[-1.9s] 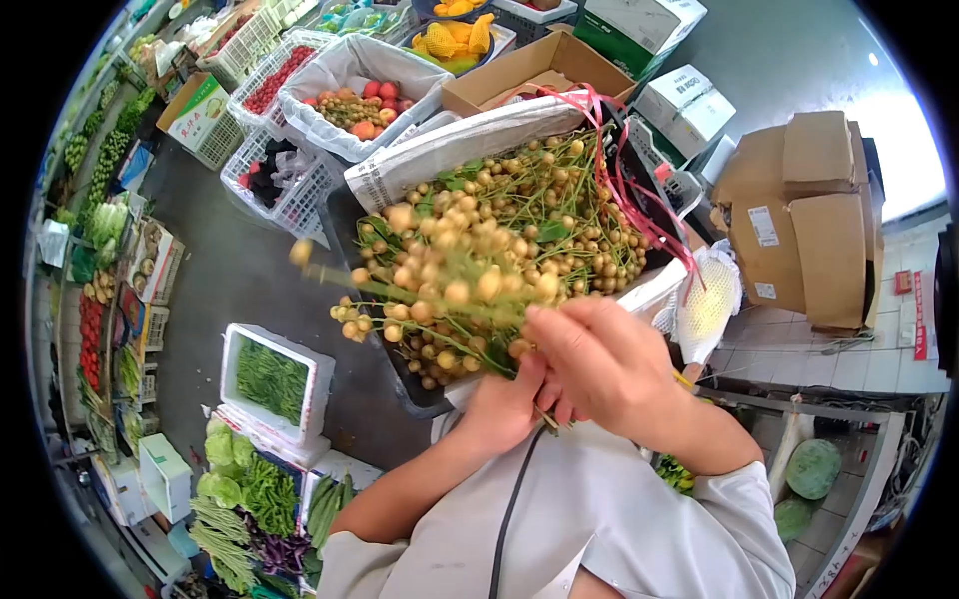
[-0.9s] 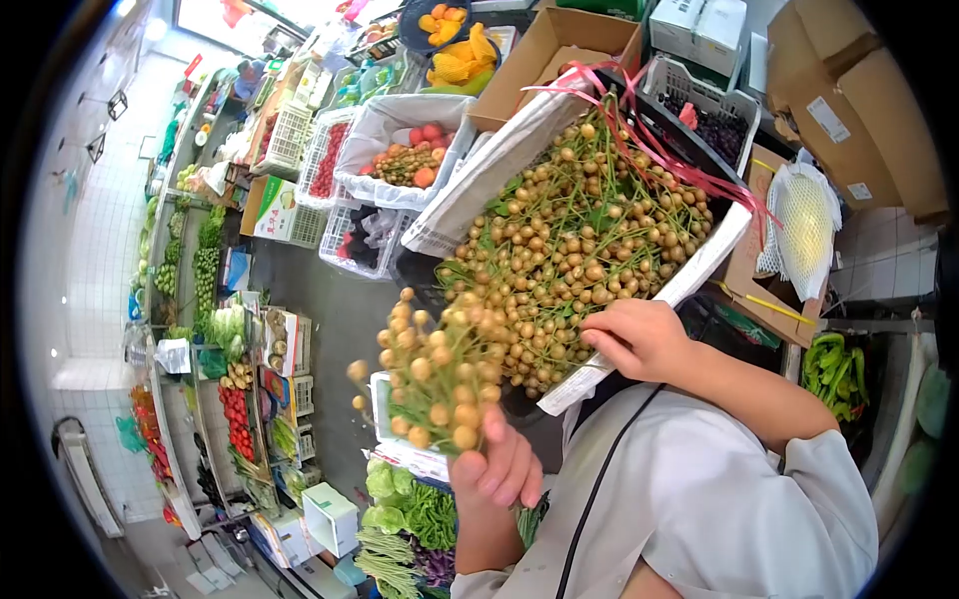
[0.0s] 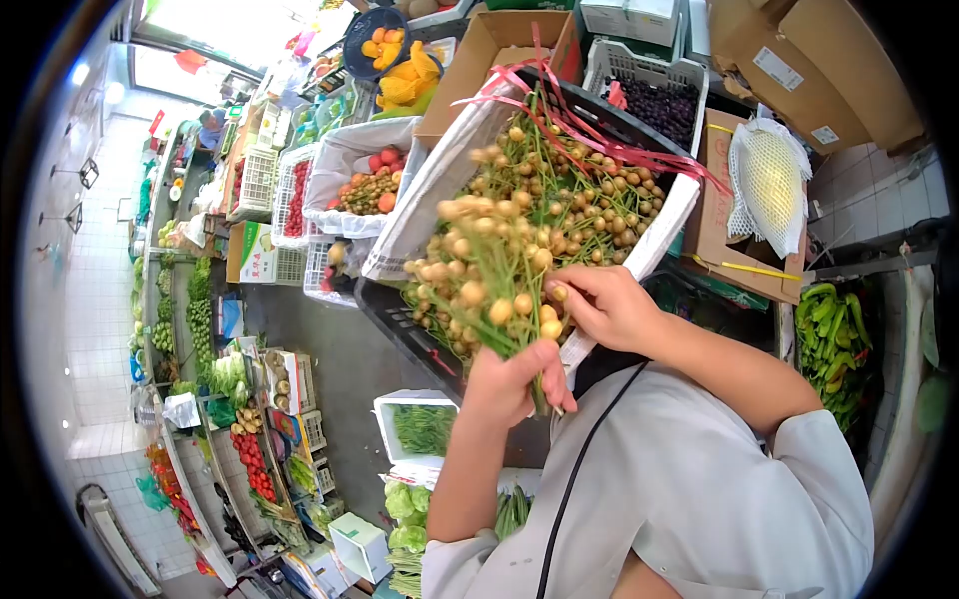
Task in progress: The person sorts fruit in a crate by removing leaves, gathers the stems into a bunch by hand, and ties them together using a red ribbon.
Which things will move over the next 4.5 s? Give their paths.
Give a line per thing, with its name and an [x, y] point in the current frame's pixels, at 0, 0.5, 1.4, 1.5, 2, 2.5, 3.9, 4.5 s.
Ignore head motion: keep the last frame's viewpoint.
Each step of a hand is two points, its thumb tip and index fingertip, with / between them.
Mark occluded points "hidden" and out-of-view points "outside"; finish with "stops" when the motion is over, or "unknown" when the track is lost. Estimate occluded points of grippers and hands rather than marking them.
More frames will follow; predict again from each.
bunch of yellow wampee fruit: [491, 277] [495, 307] [484, 317] [483, 313] [486, 314] [486, 315] [470, 310] [412, 327]
left hand: [546, 342]/[549, 348] [547, 336]/[565, 347] [536, 355]/[554, 354] [529, 348]/[550, 349] [540, 356]/[534, 366] [533, 379]/[553, 356] [477, 375]/[483, 407] [347, 427]/[372, 439]
right hand: [561, 287]/[557, 290] [539, 294]/[538, 291] [493, 306]/[518, 301] [502, 302]/[517, 304] [533, 328]/[539, 312] [528, 369]/[515, 345] [553, 262]/[544, 265] [540, 285]/[535, 280]

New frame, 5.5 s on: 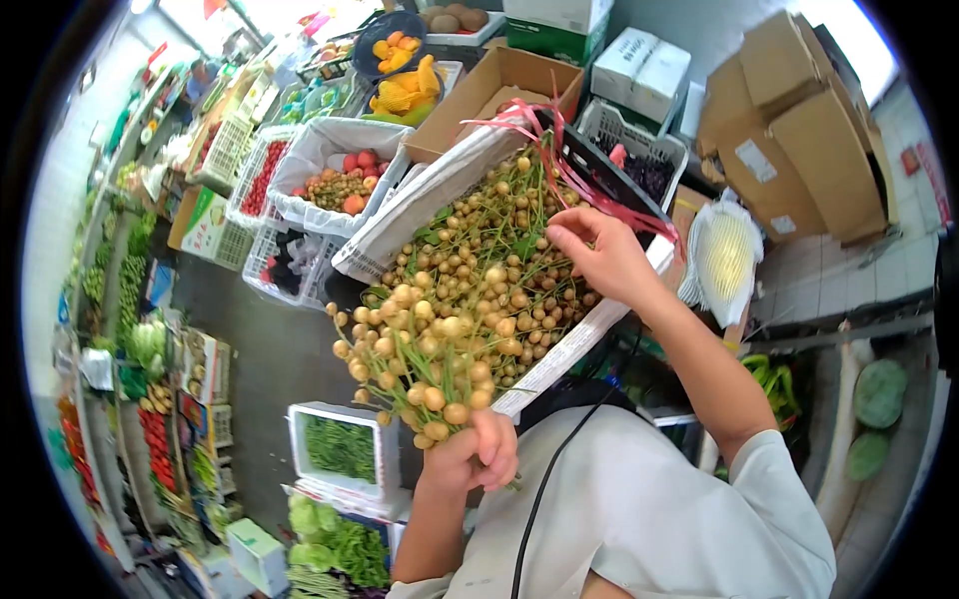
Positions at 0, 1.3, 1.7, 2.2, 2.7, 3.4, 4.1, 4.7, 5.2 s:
bunch of yellow wampee fruit: [424, 352] [323, 404] [386, 350] [402, 355] [404, 364] [418, 345] [411, 356] [430, 364] [421, 362]
sparse wampee sprig: hidden [562, 215] [607, 219] [585, 250] [602, 265] [683, 324] [550, 99] [413, 348] hidden
left hand: [479, 440]/[475, 458] [407, 493]/[410, 510] [469, 457]/[475, 476] [465, 444]/[470, 454] [474, 444]/[477, 455] [488, 386]/[519, 370] [483, 397]/[514, 378] [490, 381]/[529, 368] [482, 377]/[517, 372]
right hand: [554, 234]/[554, 225] [597, 192]/[584, 175] [659, 192]/[645, 174] [602, 238]/[595, 226] [614, 213]/[612, 227] [708, 200]/[702, 234] [732, 97]/[674, 77] [476, 361]/[453, 342] [496, 421]/[485, 402]

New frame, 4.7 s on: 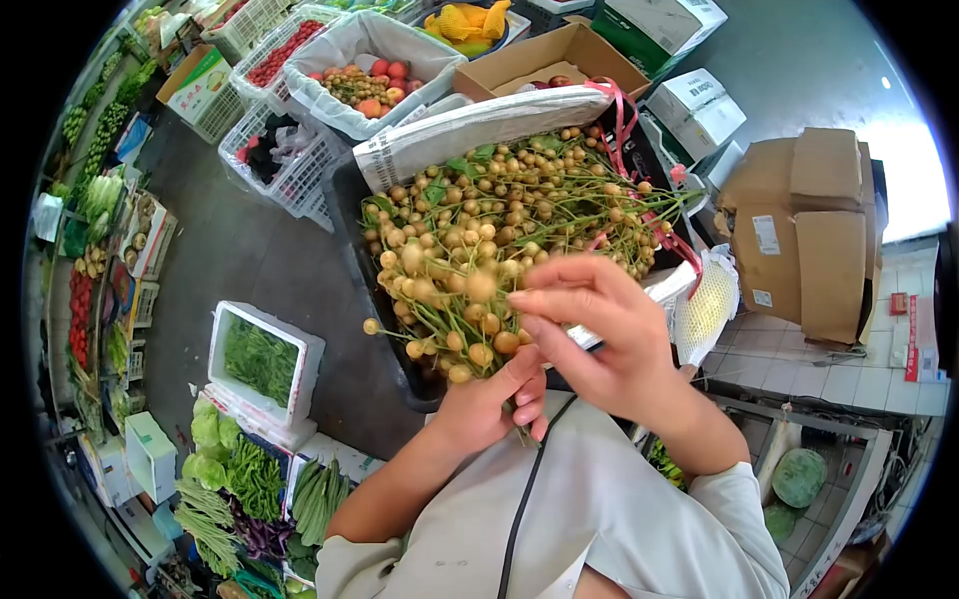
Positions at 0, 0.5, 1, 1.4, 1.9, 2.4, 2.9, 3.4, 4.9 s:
bunch of yellow wampee fruit: [450, 307] [450, 302] [438, 308] [430, 317] [445, 303] [456, 300] [462, 289] [489, 288] [489, 295]
long branched wampee stem: [607, 217] [607, 217] [601, 217] [618, 201] [619, 159] [619, 189] [614, 170] [585, 194] [509, 259]
short red ribbon piece: [595, 243] [595, 243] [595, 243] [621, 294] [610, 264] [676, 256] [639, 274] hidden [593, 234]
left hand: [520, 348]/[557, 345] [509, 340]/[547, 345] [479, 357]/[475, 410] [489, 374]/[471, 416] [502, 360]/[483, 403] [517, 346]/[501, 389] [522, 332]/[506, 381] [514, 321]/[509, 369] [458, 333]/[456, 368]
right hand: [544, 324]/[533, 293] [530, 396]/[524, 371] [671, 230]/[669, 207] [723, 189]/[728, 208] [744, 177]/[719, 198] [726, 208]/[736, 201] [726, 192]/[736, 185] [688, 245]/[683, 216] [573, 306]/[577, 295]

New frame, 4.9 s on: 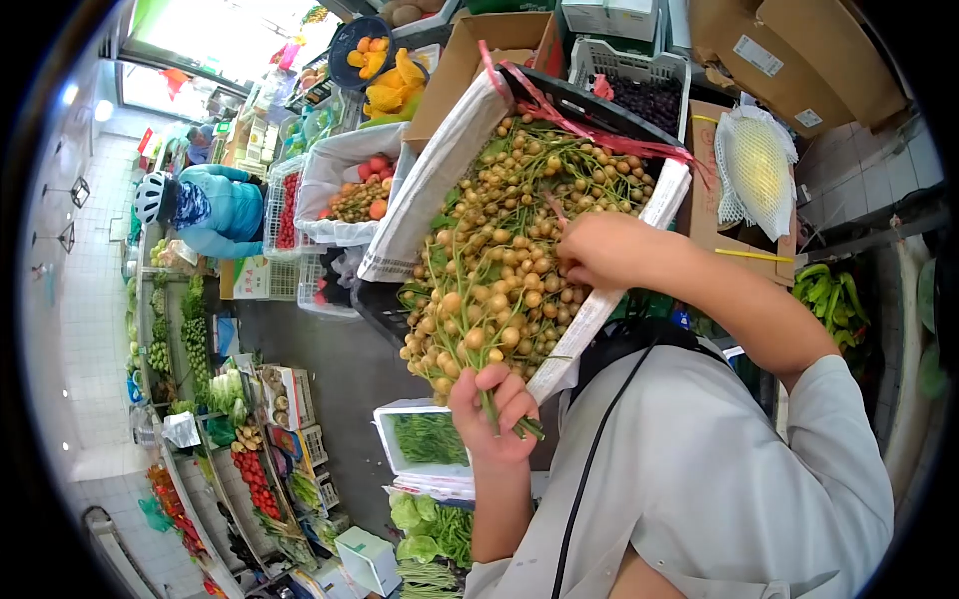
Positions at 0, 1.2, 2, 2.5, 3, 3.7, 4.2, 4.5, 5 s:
bunch of yellow wampee fruit: [468, 329] [453, 333] [459, 314] stops
long branched wampee stem: [502, 277] [444, 253] [497, 207] [505, 249] [511, 257] [502, 266] [538, 253] [537, 258] [528, 264]
small wampee sprig: hidden hidden hidden hidden hidden hidden [570, 173] [597, 101] [578, 96]
left hand: [459, 369]/[468, 394] [576, 366]/[578, 354] [542, 341]/[542, 342] [533, 341]/[541, 346] [516, 341]/[521, 349] [509, 341]/[521, 332] [509, 344]/[511, 354] [509, 346]/[507, 360] [510, 342]/[513, 348]
right hand: [579, 279]/[581, 265] [470, 316]/[478, 316] [521, 279]/[519, 261] [546, 255]/[547, 246] [570, 258]/[539, 252] [506, 246]/[495, 248] [595, 66]/[577, 67] [652, 27]/[636, 22] [651, 17]/[621, 11]

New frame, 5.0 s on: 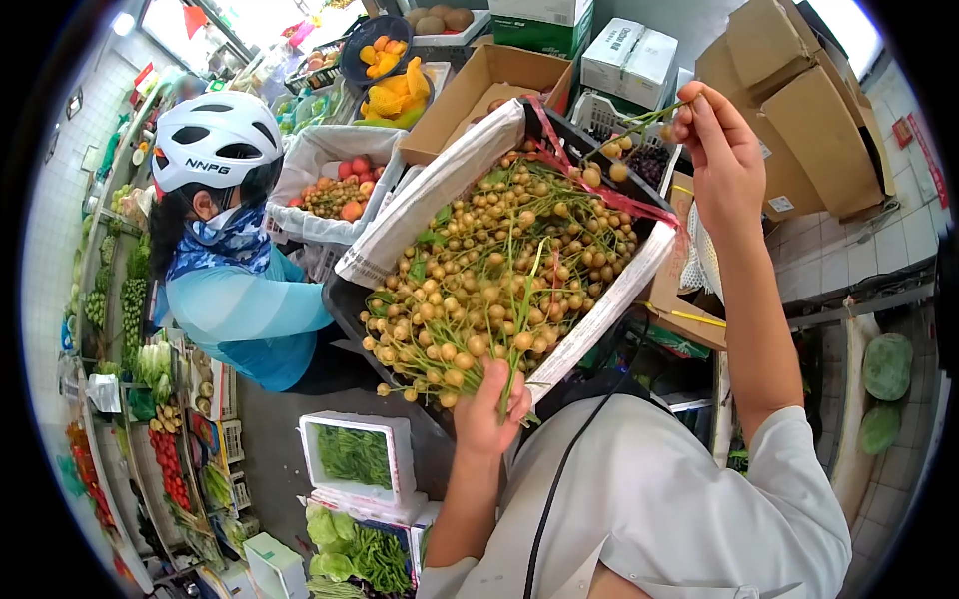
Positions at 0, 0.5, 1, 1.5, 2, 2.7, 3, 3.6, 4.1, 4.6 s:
bunch of yellow wampee fruit: [442, 332] [440, 338] [458, 331] [462, 326] [462, 324] [439, 344] stops
small wampee sprig: [617, 150] [478, 313] hidden hidden hidden hidden hidden hidden hidden hidden
left hand: [495, 364]/[496, 370] [464, 372]/[507, 362] [485, 361]/[507, 346] [482, 362]/[505, 371] [482, 361]/[501, 381] [494, 363]/[505, 385] [501, 365]/[526, 368] [511, 373]/[532, 368] [498, 364]/[516, 367] [506, 360]/[513, 380]
right hand: [700, 102]/[677, 89] [523, 389]/[488, 387] [565, 330]/[549, 315] [558, 296]/[540, 280] [542, 291]/[535, 281] [587, 208]/[585, 207] [620, 167]/[608, 164] [496, 351]/[475, 340] [512, 401]/[502, 395] [530, 285]/[491, 273]

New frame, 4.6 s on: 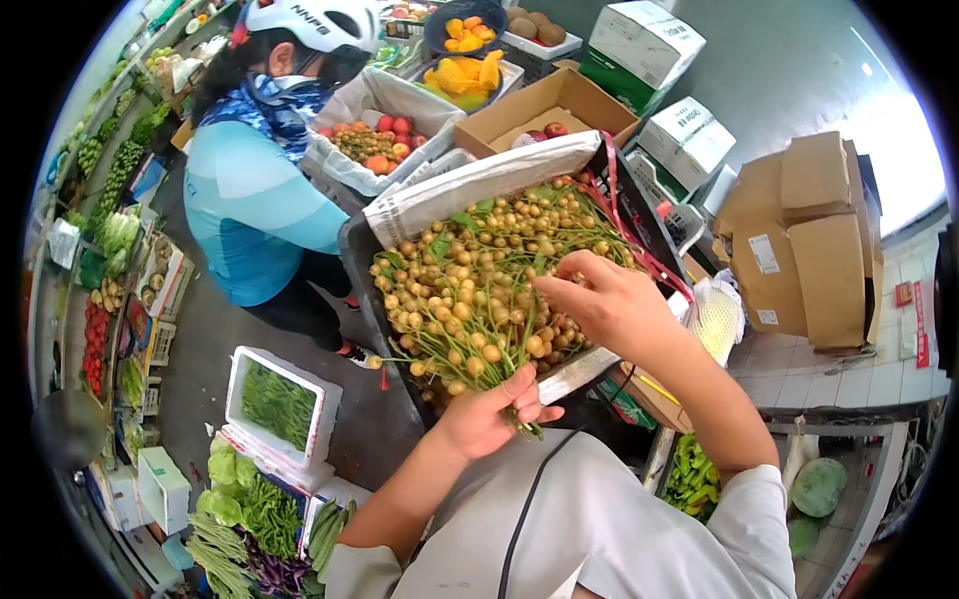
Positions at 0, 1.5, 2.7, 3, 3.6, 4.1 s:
bunch of yellow wampee fruit: [465, 326] [473, 316] [504, 324] [501, 317] [496, 314] [488, 318]
short red ribbon piece: [576, 295] [576, 295] [576, 295] [576, 295] [598, 282] [545, 286]
left hand: [524, 365]/[524, 387] [523, 364]/[523, 392] [528, 362]/[539, 368] [511, 360]/[523, 383] [501, 356]/[509, 391] [501, 352]/[521, 387]
right hand: [573, 303]/[546, 278] [617, 250]/[624, 244] [591, 318]/[590, 298] [576, 329]/[580, 329] [661, 258]/[659, 255] [611, 327]/[618, 307]

